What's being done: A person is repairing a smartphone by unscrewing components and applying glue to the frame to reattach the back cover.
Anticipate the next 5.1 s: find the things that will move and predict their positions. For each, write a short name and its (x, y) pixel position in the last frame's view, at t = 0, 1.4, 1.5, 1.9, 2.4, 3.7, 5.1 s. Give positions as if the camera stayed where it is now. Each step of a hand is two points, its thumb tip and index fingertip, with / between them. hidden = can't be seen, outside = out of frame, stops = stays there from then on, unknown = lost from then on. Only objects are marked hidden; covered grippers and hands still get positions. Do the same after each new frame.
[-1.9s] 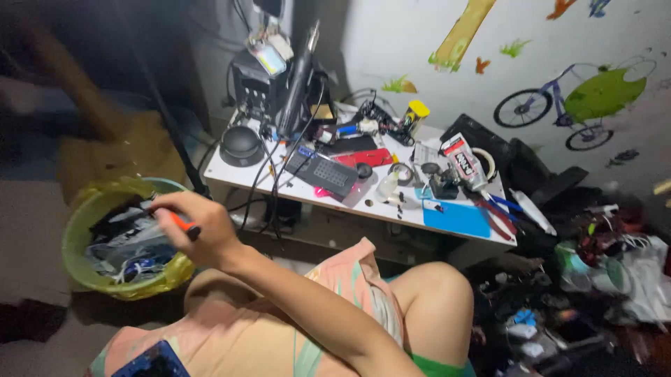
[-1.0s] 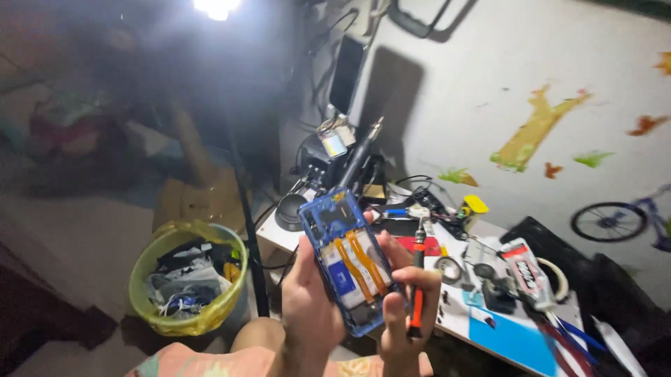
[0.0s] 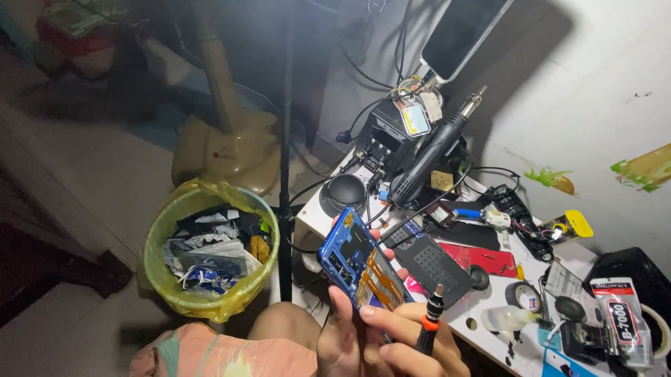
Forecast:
blue opened smartphone: (366, 272) (368, 273) (369, 274) (358, 276) (186, 219) (335, 286) (310, 234)
orange and black screwdriver: (430, 325) (430, 334) (430, 335) (412, 302) (342, 280) (425, 284) (413, 323)
left hand: (332, 291)/(364, 247) (345, 293)/(361, 246) (347, 293)/(364, 248) (338, 291)/(351, 227) (212, 224)/(169, 205) (295, 263)/(355, 243) (289, 272)/(307, 219)
right hand: (365, 341)/(389, 347) (375, 336)/(395, 345) (376, 336)/(393, 346) (368, 321)/(383, 313) (326, 284)/(320, 272) (388, 310)/(412, 289) (421, 348)/(413, 315)

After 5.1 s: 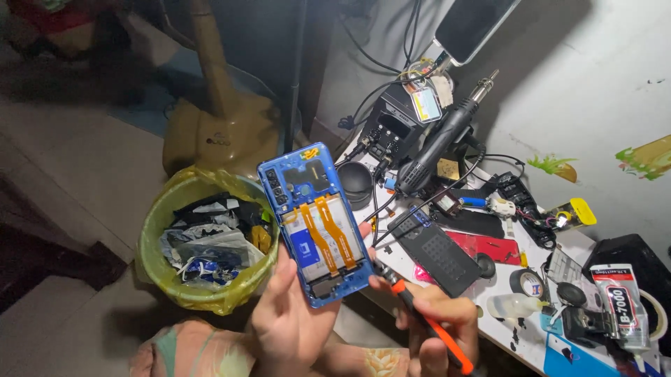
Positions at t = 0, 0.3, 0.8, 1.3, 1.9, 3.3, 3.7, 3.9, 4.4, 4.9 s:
blue opened smartphone: (316, 225) (323, 228) (327, 227) (340, 238) (338, 241) (326, 248) (343, 250) (337, 249) (331, 249) (322, 247)
orange and black screwdriver: (425, 317) (424, 335) (444, 324) (457, 337) (450, 337) (405, 333) (363, 361) (357, 362) (357, 366) (359, 360)
left hand: (294, 265)/(311, 208) (299, 279)/(315, 209) (353, 295)/(325, 217) (352, 310)/(340, 230) (344, 303)/(334, 223) (282, 287)/(315, 227) (278, 290)/(333, 237) (272, 294)/(321, 237) (274, 296)/(324, 233) (280, 296)/(319, 232)
right hand: (435, 343)/(423, 308) (436, 353)/(419, 329) (453, 345)/(438, 323) (451, 341)/(458, 327) (430, 328)/(443, 321) (394, 332)/(398, 329) outside/(381, 373) outside/(377, 376) (373, 372)/outside (366, 367)/(389, 376)

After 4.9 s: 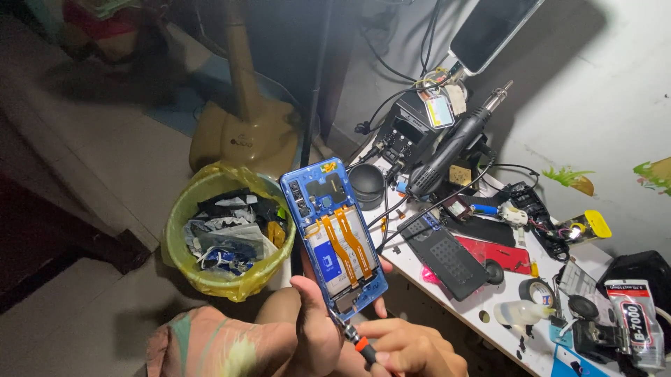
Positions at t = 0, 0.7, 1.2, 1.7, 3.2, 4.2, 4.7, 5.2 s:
blue opened smartphone: (334, 239) (334, 238) (332, 238) (324, 236) (301, 235) (301, 237) (295, 234) (298, 254)
orange and black screwdriver: (365, 349) (374, 349) (376, 353) (388, 351) (398, 351) (407, 347) (390, 324) (378, 319)
left hand: (294, 280)/(333, 226) (293, 284)/(329, 227) (287, 284)/(328, 225) (281, 287)/(325, 224) (287, 290)/(313, 228) (288, 293)/(307, 230) (290, 301)/(330, 236) (327, 301)/(308, 237)
right hand: (372, 355)/(393, 366) (371, 357)/(388, 356) (371, 359)/(393, 363) (380, 357)/(371, 345) (377, 340)/(373, 332) (388, 337)/(380, 329) (358, 319)/(356, 307) (350, 299)/(355, 300)

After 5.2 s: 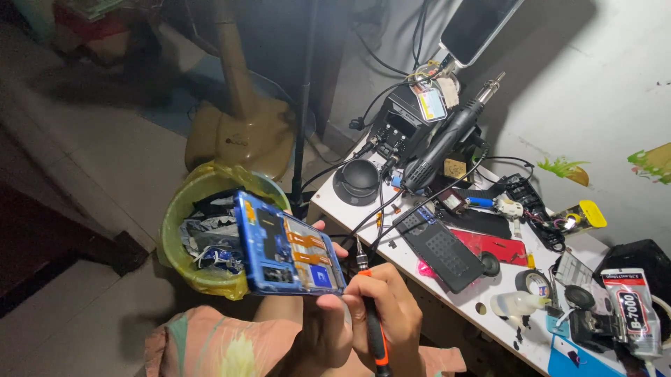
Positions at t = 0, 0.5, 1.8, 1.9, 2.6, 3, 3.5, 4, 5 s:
blue opened smartphone: (289, 249) (263, 244) (306, 213) (308, 214) (304, 215) (302, 213) (300, 214) (301, 217) (324, 213)
orange and black screwdriver: (372, 312) (384, 309) (366, 277) (367, 279) (369, 280) (370, 283) (370, 275) (370, 274) (366, 288)
left hand: (319, 295)/(300, 233) (281, 304)/(286, 212) (299, 261)/(314, 213) (303, 264)/(320, 218) (294, 265)/(313, 213) (292, 268)/(311, 214) (292, 270)/(307, 214) (291, 272)/(311, 225) (311, 274)/(310, 210)
right hand: (344, 292)/(349, 293) (365, 297)/(364, 298) (328, 291)/(343, 285) (329, 289)/(343, 283) (328, 291)/(353, 286) (328, 294)/(355, 285) (329, 291)/(356, 281) (325, 282)/(355, 279) (326, 300)/(349, 286)

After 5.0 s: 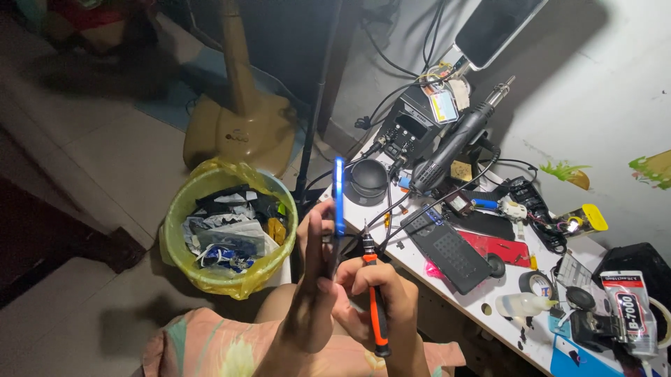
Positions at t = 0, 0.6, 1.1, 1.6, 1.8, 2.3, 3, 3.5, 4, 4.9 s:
blue opened smartphone: (338, 218) (325, 214) (312, 213) (209, 215) (197, 231) (258, 233) (269, 228) (280, 224) (296, 226) (342, 249)
orange and black screwdriver: (375, 293) (377, 297) (369, 293) (286, 195) (309, 210) (365, 246) (365, 306) (374, 302) (412, 309) (454, 306)
left hand: (324, 280)/(323, 214) (315, 268)/(313, 205) (300, 263)/(314, 208) (179, 263)/(226, 198) (169, 290)/(216, 208) (295, 323)/(282, 250) (315, 310)/(283, 211) (317, 307)/(305, 219) (325, 297)/(312, 216) (333, 317)/(358, 239)
right hand: (334, 305)/(359, 291) (336, 300)/(359, 292) (325, 297)/(358, 289) (286, 266)/(271, 202) (299, 234)/(263, 192) (344, 235)/(338, 226) (335, 304)/(322, 283) (335, 298)/(337, 292) (390, 303)/(383, 305) (448, 300)/(444, 280)

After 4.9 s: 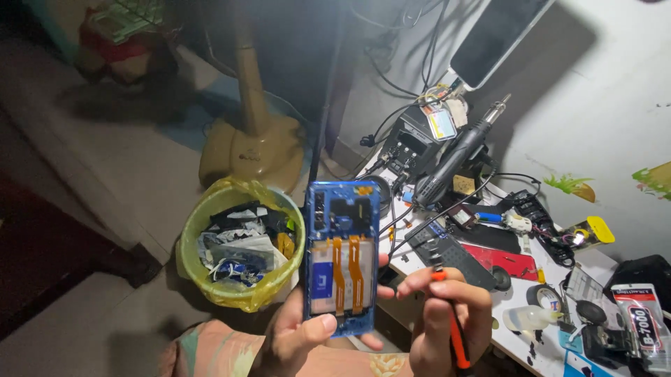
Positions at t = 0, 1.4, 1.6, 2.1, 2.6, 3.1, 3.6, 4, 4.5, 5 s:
blue opened smartphone: (342, 258) (403, 302) (404, 304) (400, 304) stops
orange and black screwdriver: (450, 312) (448, 327) (451, 321) (446, 326) (447, 318) (446, 324) (445, 321) (449, 323) (445, 330) (443, 330)
left hand: (332, 322)/(358, 248) (370, 341)/(401, 272) (368, 340)/(402, 273) (361, 336)/(398, 272) (360, 336)/(397, 272) (360, 335)/(400, 275) (359, 335)/(399, 274) (361, 337)/(403, 277) (359, 336)/(404, 277) (356, 334)/(396, 274)
right hand: (443, 306)/(441, 287) (435, 321)/(434, 310) (439, 317)/(439, 306) (432, 319)/(433, 311) (429, 316)/(432, 309) (427, 323)/(432, 308) (425, 322)/(432, 314) (431, 324)/(434, 315) (422, 328)/(432, 323) (419, 330)/(427, 324)

